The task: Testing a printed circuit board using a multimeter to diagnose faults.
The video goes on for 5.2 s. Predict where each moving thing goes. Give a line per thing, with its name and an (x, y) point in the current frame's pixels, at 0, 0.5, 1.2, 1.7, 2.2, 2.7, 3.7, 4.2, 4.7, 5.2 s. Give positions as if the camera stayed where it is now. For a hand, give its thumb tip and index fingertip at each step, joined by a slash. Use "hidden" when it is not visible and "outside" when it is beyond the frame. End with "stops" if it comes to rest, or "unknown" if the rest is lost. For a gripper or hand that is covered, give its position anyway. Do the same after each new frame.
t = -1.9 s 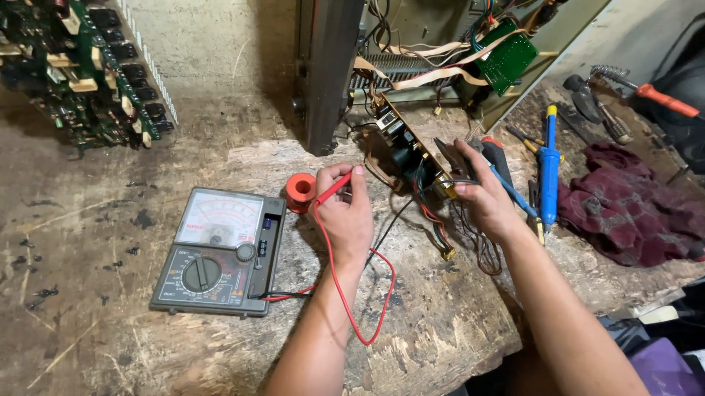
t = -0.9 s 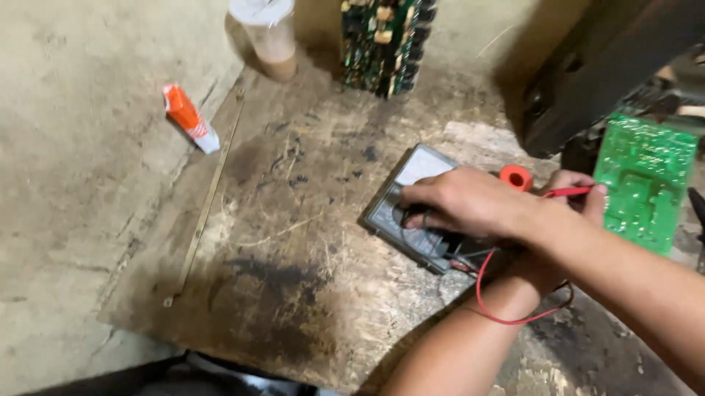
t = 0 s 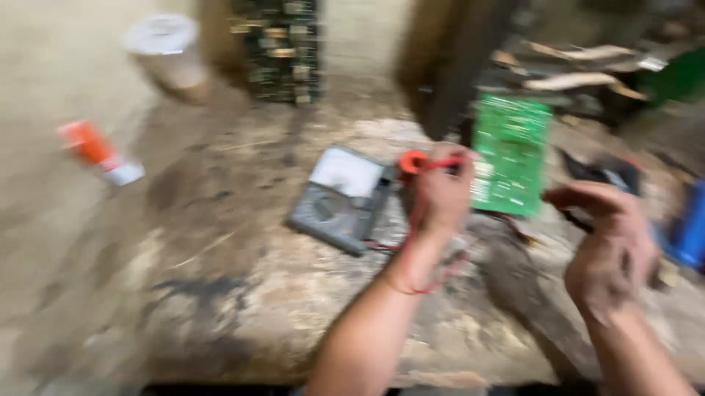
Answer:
red multimeter probe: (443, 163) (486, 219) (503, 244) (503, 243) (495, 238) (494, 240) (497, 250) stops
black multimeter probe: hidden hidden (515, 296) (514, 302) (510, 277) (507, 303) (578, 277) (556, 281) (544, 284) (553, 284)
white wired connector plug: (533, 241) (534, 247) (536, 256) (528, 262) (518, 252) (518, 261) (515, 260) stops
left hand: (470, 157)/(465, 155) (514, 218)/(511, 211) (524, 258)/(524, 251) (523, 256)/(523, 251) (513, 252)/(516, 247) (514, 257)/(514, 250) (515, 265)/(509, 259) (515, 267)/(509, 260) (511, 259)/(507, 257) (516, 265)/(509, 260)
right hand: (619, 199)/(558, 192) (538, 247)/(538, 241) (513, 303)/(513, 286) (509, 308)/(504, 286) (504, 279)/(511, 271) (499, 297)/(500, 283) (609, 272)/(561, 271) (549, 263)/(544, 278) (542, 270)/(540, 284) (548, 267)/(543, 285)

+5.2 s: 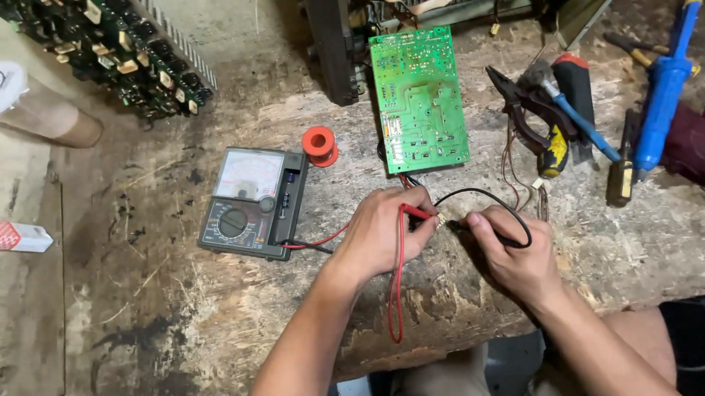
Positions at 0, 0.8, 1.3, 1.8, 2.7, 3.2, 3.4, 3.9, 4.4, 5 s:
red multimeter probe: (415, 211) (412, 209) (411, 212) (421, 215) (329, 194) (228, 195) (222, 202) (397, 275) (415, 259) (421, 253)
black multimeter probe: (483, 232) (479, 238) stops
left hand: (438, 224)/(430, 220) (432, 223)/(432, 218) (429, 227)/(428, 222) (428, 225)/(427, 220) (319, 192)/(343, 176) (223, 218)/(201, 212) (230, 213)/(213, 216) (431, 262)/(431, 252) (436, 250)/(438, 241) (437, 246)/(437, 238)
right hand: (473, 216)/(474, 236) (466, 222)/(466, 239) (459, 229)/(458, 240) (459, 233)/(466, 241) (462, 229)/(466, 241) (457, 236)/(465, 242) (458, 236)/(465, 242) (457, 231)/(462, 243) (460, 230)/(463, 240) (457, 236)/(461, 238)

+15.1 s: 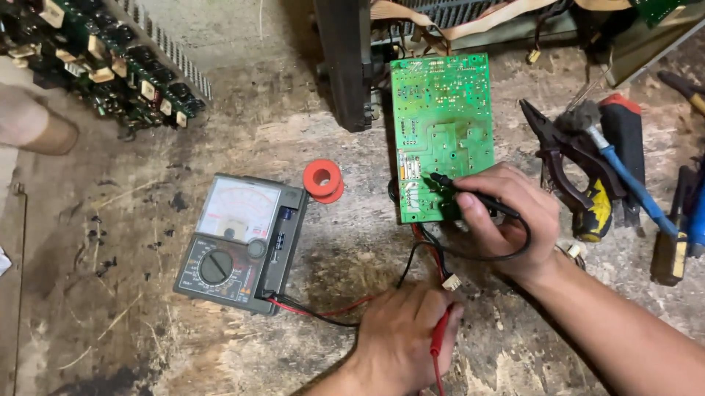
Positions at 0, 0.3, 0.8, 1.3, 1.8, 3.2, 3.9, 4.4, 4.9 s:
red multimeter probe: (441, 330) (441, 331) (441, 335) (443, 337) (445, 340) (361, 212) stops
black multimeter probe: (471, 195) (477, 185) (470, 185) (464, 188) (463, 190) (442, 199) stops
left hand: (458, 307)/(452, 307) (459, 307)/(446, 306) (459, 310)/(444, 311) (461, 312)/(453, 310) (462, 313)/(455, 308) (383, 195)/(383, 179) (383, 196)/(385, 180) (377, 197)/(382, 176) (385, 196)/(390, 182)
right hand: (461, 194)/(458, 186) (474, 185)/(484, 174) (469, 187)/(466, 180) (462, 193)/(460, 179) (460, 198)/(459, 184) (439, 200)/(431, 194) (437, 200)/(429, 193) (436, 207)/(436, 189) (439, 199)/(429, 195)

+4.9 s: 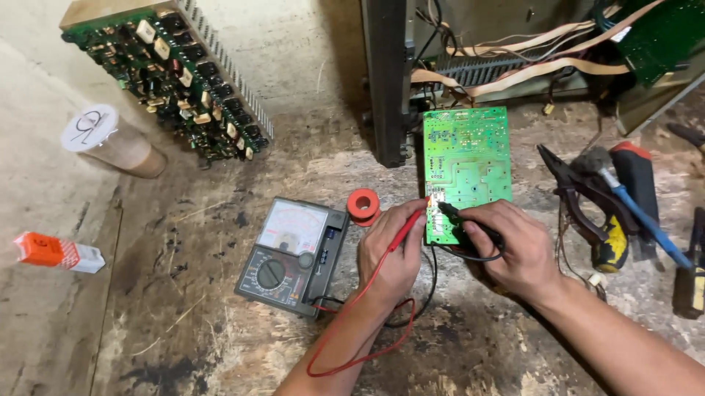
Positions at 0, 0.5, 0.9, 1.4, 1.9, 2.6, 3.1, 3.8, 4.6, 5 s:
green circuit board: (467, 175) (467, 175) (467, 175) (467, 175) (467, 175) (467, 175) (467, 175) (467, 175) (441, 177) (431, 173)
red multimeter probe: (404, 230) (411, 232) (410, 233) (410, 231) (400, 226) (389, 204) (401, 200) (409, 203) (365, 200) (358, 201)
black multimeter probe: (466, 221) (475, 219) (473, 218) (470, 218) (465, 223) (457, 223) (457, 223) (457, 222) (458, 183) (498, 168)
left hand: (423, 216)/(427, 206) (428, 221)/(432, 211) (427, 222)/(431, 213) (422, 223)/(429, 210) (413, 217)/(416, 202) (413, 200)/(412, 194) (420, 197)/(419, 189) (425, 198)/(428, 190) (379, 191)/(375, 181) (361, 200)/(366, 186)
right hand: (468, 221)/(459, 219) (473, 220)/(467, 215) (473, 218)/(466, 214) (472, 223)/(471, 211) (465, 227)/(458, 221) (457, 230)/(451, 223) (456, 233)/(451, 224) (457, 230)/(452, 220) (431, 242)/(432, 196) (457, 222)/(487, 172)

